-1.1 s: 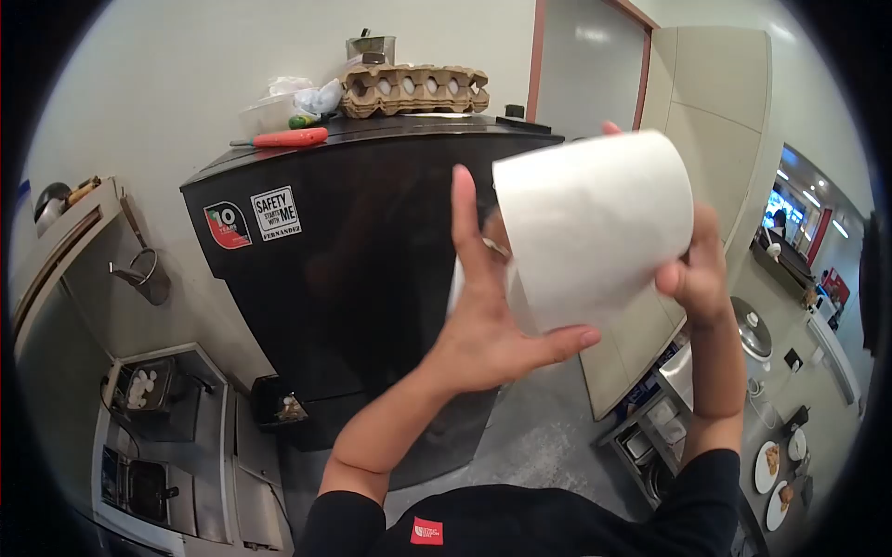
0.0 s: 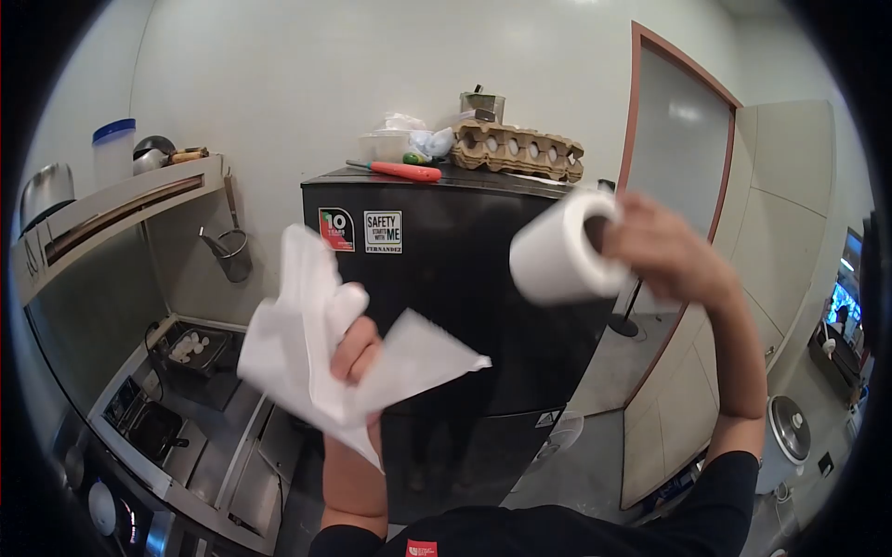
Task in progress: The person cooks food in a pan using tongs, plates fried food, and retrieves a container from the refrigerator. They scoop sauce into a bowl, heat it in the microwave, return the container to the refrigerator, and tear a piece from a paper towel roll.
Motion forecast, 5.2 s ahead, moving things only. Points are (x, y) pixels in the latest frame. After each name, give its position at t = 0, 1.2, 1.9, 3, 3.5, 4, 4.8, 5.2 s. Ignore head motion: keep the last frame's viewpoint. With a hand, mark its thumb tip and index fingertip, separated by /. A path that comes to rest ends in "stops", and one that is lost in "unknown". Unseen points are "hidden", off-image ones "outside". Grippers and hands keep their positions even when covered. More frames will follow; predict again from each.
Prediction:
white paper towel piece: (328, 355) (507, 399) (622, 484) (660, 472) (718, 457) (751, 484) (766, 498) (776, 459)
left hand: (313, 321)/(345, 297) (511, 400)/(500, 369) (614, 478)/(625, 470) (676, 452)/(697, 454) (696, 459)/(710, 456) (738, 482)/(745, 487) (748, 477)/(744, 459) (756, 449)/(751, 432)
right hand: (626, 258)/(611, 249) (526, 394)/(519, 372) (636, 483)/(636, 463) (709, 451)/(695, 449) (712, 463)/(697, 461) (723, 491)/(715, 487) (720, 512)/(716, 507) (708, 500)/(702, 495)

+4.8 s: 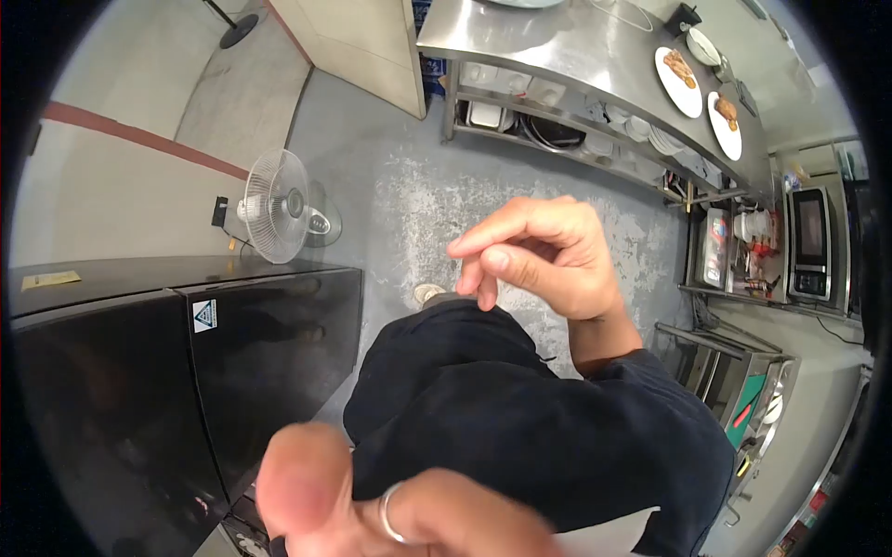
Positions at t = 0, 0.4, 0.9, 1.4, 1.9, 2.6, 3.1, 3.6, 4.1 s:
white paper towel piece: (606, 536) hidden hidden (167, 499) (247, 369) outside outside outside outside
right hand: (489, 260)/(462, 253) (412, 276)/(387, 279) (387, 298)/(369, 299) (378, 415)/(289, 266) (255, 344)/(250, 332) outside outside outside outside

